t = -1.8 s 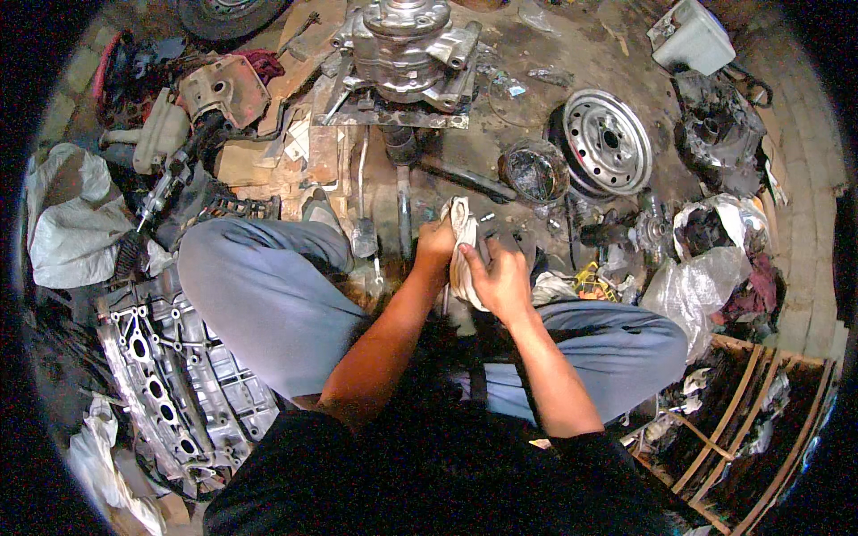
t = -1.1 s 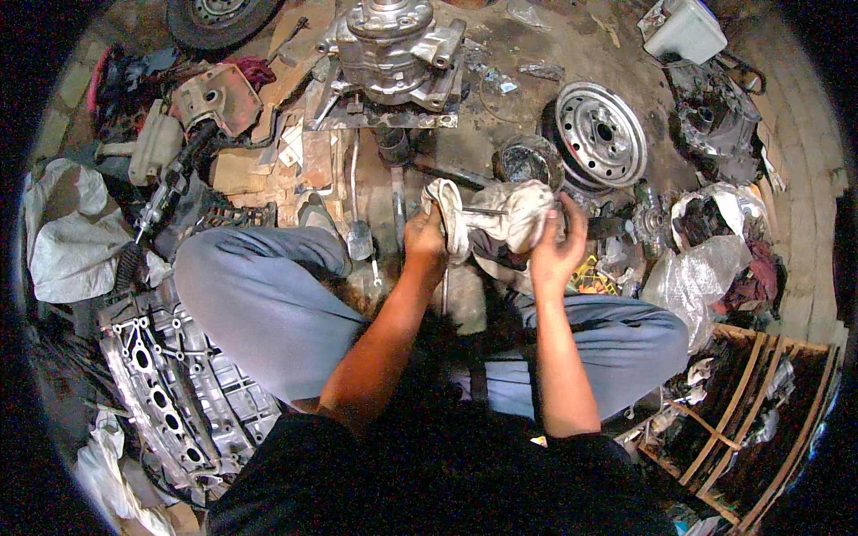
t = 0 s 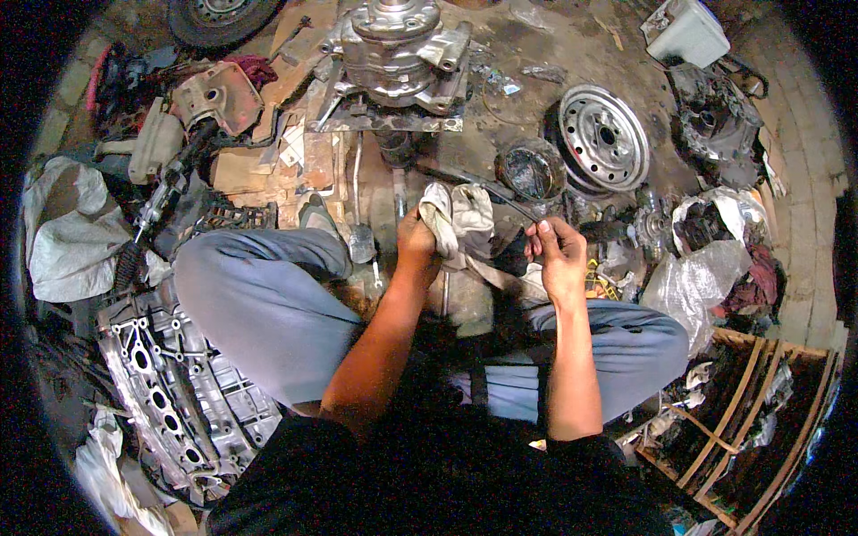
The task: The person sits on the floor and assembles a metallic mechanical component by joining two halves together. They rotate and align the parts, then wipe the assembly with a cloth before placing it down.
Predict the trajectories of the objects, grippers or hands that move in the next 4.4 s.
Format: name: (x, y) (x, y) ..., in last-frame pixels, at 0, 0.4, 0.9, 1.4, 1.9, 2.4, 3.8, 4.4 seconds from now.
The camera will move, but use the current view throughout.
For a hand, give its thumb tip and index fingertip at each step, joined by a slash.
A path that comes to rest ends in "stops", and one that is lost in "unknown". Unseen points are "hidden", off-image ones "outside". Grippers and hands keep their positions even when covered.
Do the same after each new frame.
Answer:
black and off-white rag: (464, 230) (472, 227) (479, 238) (479, 238) (484, 269) (445, 242) stops
long steel bolt: (512, 241) (509, 234) (505, 230) (504, 235) (553, 204) outside outside (426, 6)
left hand: (443, 205)/(452, 198) (449, 195)/(465, 189) (470, 215)/(478, 216) (466, 204)/(485, 206) (465, 220)/(462, 204) outside (402, 54)/outside (400, 53)/outside
right hand: (541, 223)/(529, 236) (528, 229)/(520, 238) (536, 235)/(531, 237) (509, 241)/(503, 242) (553, 209)/(552, 195) outside outside (441, 9)/outside

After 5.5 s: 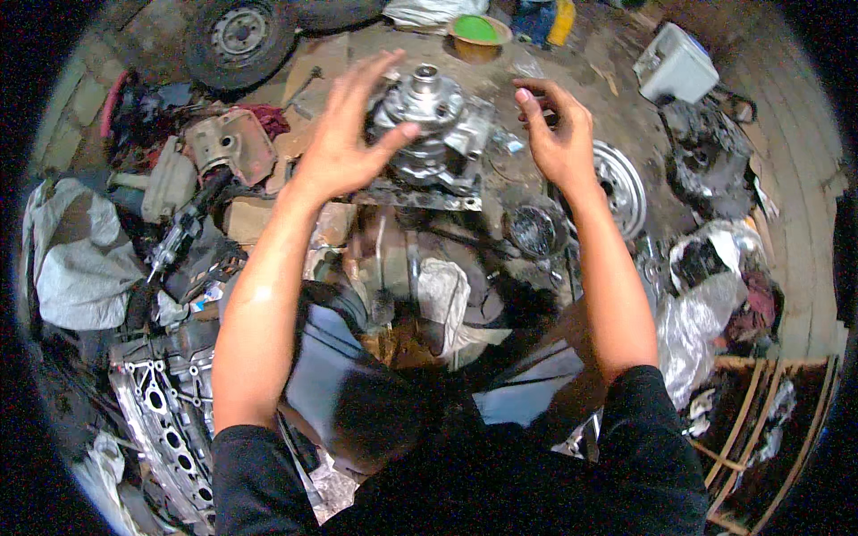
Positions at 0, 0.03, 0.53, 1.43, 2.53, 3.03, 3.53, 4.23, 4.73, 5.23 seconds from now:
black and off-white rag: (456, 300) (456, 300) (475, 316) (517, 319) (504, 315) (506, 324) (506, 316) (503, 292) (501, 276) (520, 291)
left hand: (411, 129)/(393, 58) (410, 126)/(389, 54) (471, 246)/(471, 187) (489, 316)/(495, 308) (484, 303)/(479, 289) (484, 302)/(486, 293) (479, 300)/(489, 285) (473, 285)/(474, 269) (482, 297)/(483, 283) (511, 284)/(501, 269)
right hand: (514, 103)/(518, 95) (524, 110)/(529, 105) (525, 345)/(518, 330) (516, 307)/(527, 275) (494, 304)/(499, 280) (500, 311)/(498, 296) (506, 312)/(500, 265) (536, 255)/(543, 251) (543, 246)/(543, 248) (545, 239)/(553, 239)

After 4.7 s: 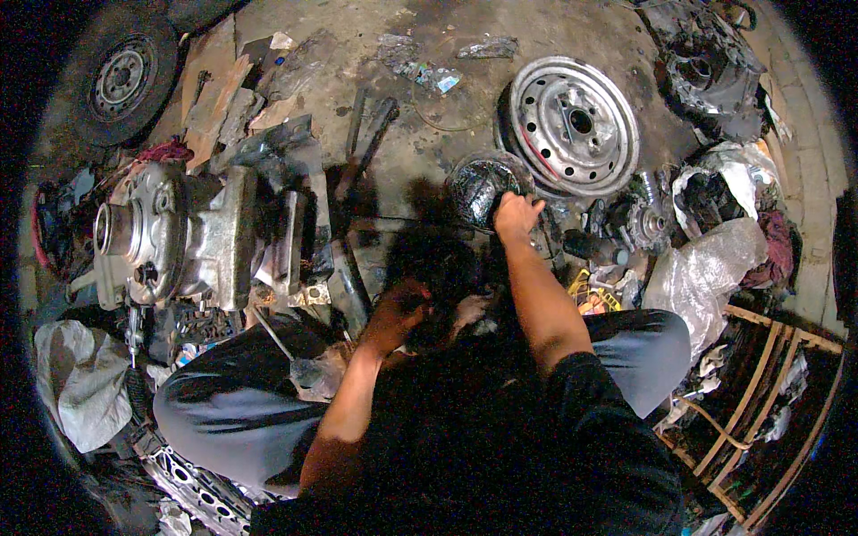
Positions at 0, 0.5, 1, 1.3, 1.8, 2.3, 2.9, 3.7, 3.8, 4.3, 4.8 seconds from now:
black and off-white rag: (442, 284) (452, 329) (450, 341) (437, 350) (397, 339) (416, 335) (420, 327) (451, 354) (459, 362) (484, 357) (440, 366)
long steel bolt: hidden (490, 183) (475, 231) (462, 270) (432, 355) (448, 342) (441, 357) (468, 344) (472, 342) (519, 325) (480, 288)
left hand: (427, 308)/(426, 288) (445, 313)/(436, 283) (415, 296)/(438, 292) (438, 331)/(451, 313) (385, 309)/(395, 304) (407, 311)/(419, 313) (425, 321)/(433, 323) (458, 349)/(470, 340) (463, 354)/(476, 344) (471, 358)/(491, 352) (438, 351)/(452, 337)
right hand: (508, 203)/(509, 204) (507, 199)/(517, 196) (604, 202)/(610, 204) (560, 293)/(553, 315) (428, 373)/(446, 380) (453, 350)/(462, 370) (438, 358)/(450, 375) (466, 334)/(466, 331) (474, 331)/(471, 339) (551, 295)/(539, 312) (522, 316)/(512, 300)

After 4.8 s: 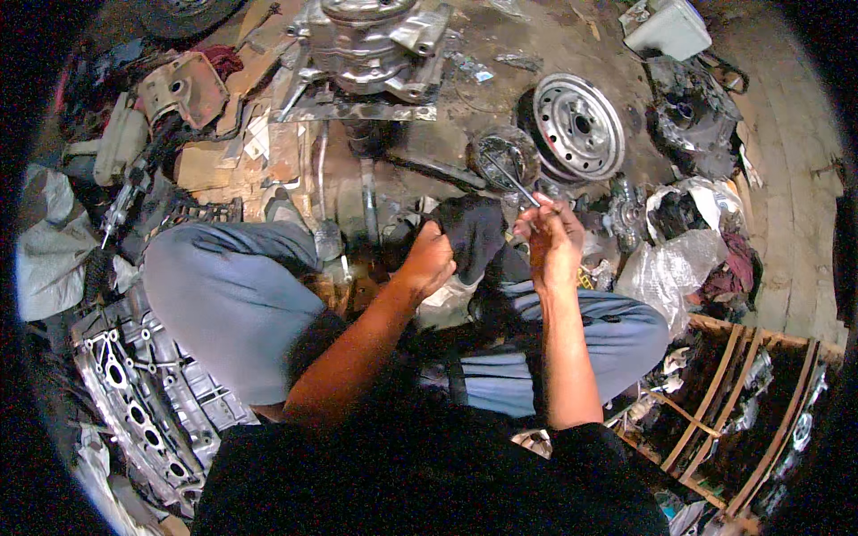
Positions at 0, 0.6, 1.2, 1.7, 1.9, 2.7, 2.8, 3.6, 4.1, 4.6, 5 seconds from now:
black and off-white rag: (469, 244) (435, 237) (446, 232) (457, 231) (469, 241) (445, 233) (440, 231) (439, 238) (444, 236) (434, 231) (444, 233)
long steel bolt: (512, 181) (462, 220) (485, 216) (501, 212) (481, 210) (386, 201) (398, 205) hidden hidden (466, 224) (441, 204)
left hand: (473, 224)/(485, 218) (444, 200)/(455, 203) (438, 198)/(450, 191) (445, 205)/(456, 189) (439, 211)/(451, 202) (429, 211)/(444, 201) (424, 210)/(439, 201) (421, 213)/(427, 205) (427, 209)/(430, 196) (435, 211)/(442, 207) (442, 209)/(447, 206)
right hand: (543, 205)/(534, 197) (477, 235)/(483, 235) (472, 235)/(479, 230) (528, 206)/(517, 219) (540, 200)/(532, 230) (472, 237)/(476, 223) (471, 236)/(476, 226) (466, 231)/(470, 229) (494, 215)/(482, 220) (473, 232)/(472, 231) (477, 230)/(479, 236)

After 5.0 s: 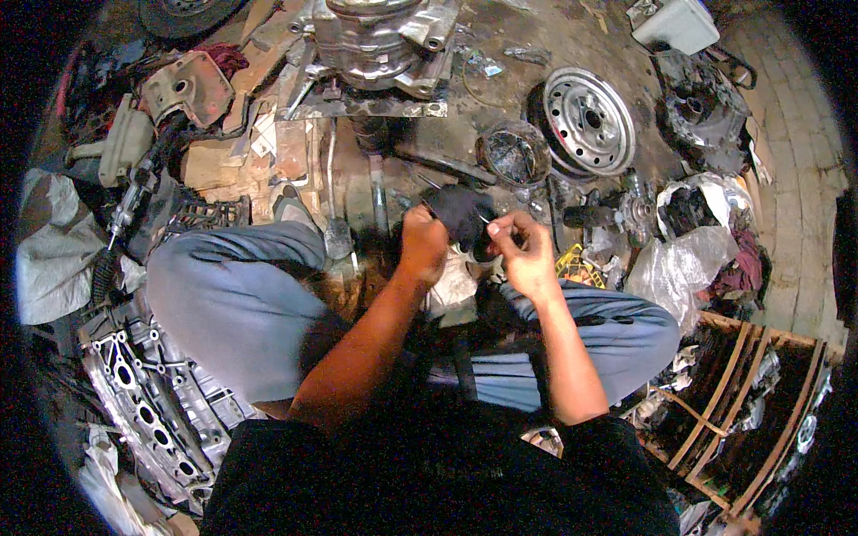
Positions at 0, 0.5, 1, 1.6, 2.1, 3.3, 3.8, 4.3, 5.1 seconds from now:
black and off-white rag: (459, 230) (436, 217) (468, 227) (459, 219) (455, 219) (314, 138) (303, 139) (314, 144) (332, 156)
long steel bolt: (456, 201) (576, 187) (543, 232) (501, 256) (498, 217) outside outside outside hidden
left hand: (457, 206)/(462, 202) (416, 184)/(424, 174) (483, 221)/(490, 208) (479, 226)/(484, 225) (456, 214)/(464, 206) (267, 63)/(273, 38) (266, 73)/(271, 40) (272, 78)/(281, 41) (259, 58)/(244, 53)
right hand: (493, 227)/(494, 234) (581, 204)/(579, 205) (547, 206)/(552, 200) (498, 231)/(504, 214) (508, 227)/(501, 196) outside outside outside (482, 18)/outside

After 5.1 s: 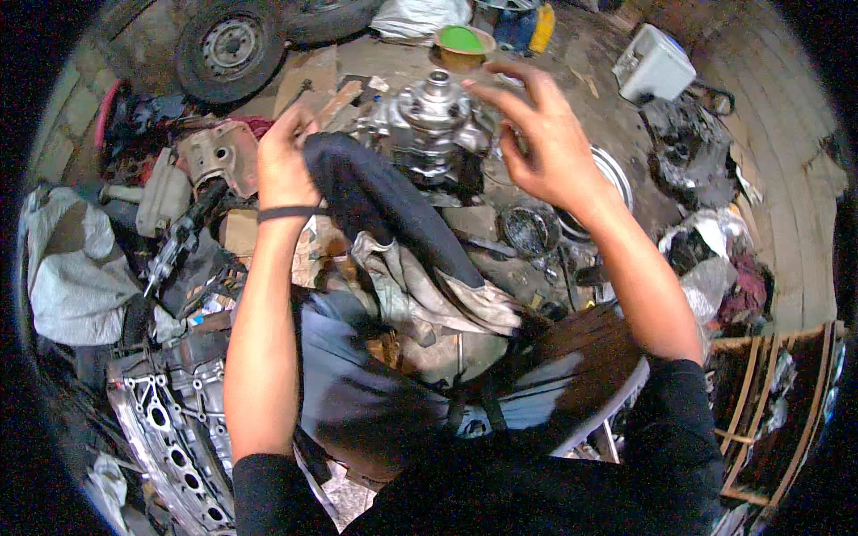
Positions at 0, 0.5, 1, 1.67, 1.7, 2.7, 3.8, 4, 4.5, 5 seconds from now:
black and off-white rag: (405, 239) (486, 281) (492, 273) (499, 265) (500, 266) (518, 247) (528, 273) (532, 263) stops
long steel bolt: hidden hidden hidden hidden hidden (605, 182) (536, 193) (520, 196) hidden hidden
left hand: (342, 150)/(329, 143) (471, 254)/(487, 243) (476, 285)/(488, 275) (482, 282)/(495, 268) (483, 282)/(495, 268) (531, 233)/(540, 218) (523, 233)/(528, 240) (514, 236)/(519, 242) (514, 262)/(532, 252) (517, 245)/(515, 253)
right hand: (517, 132)/(484, 86) (563, 237)/(568, 230) (537, 243)/(536, 243) (534, 241)/(537, 238) (534, 240)/(537, 236) (615, 174)/(614, 179) (548, 273)/(556, 266) (583, 247)/(582, 245) (548, 260)/(540, 236) (549, 248)/(556, 231)

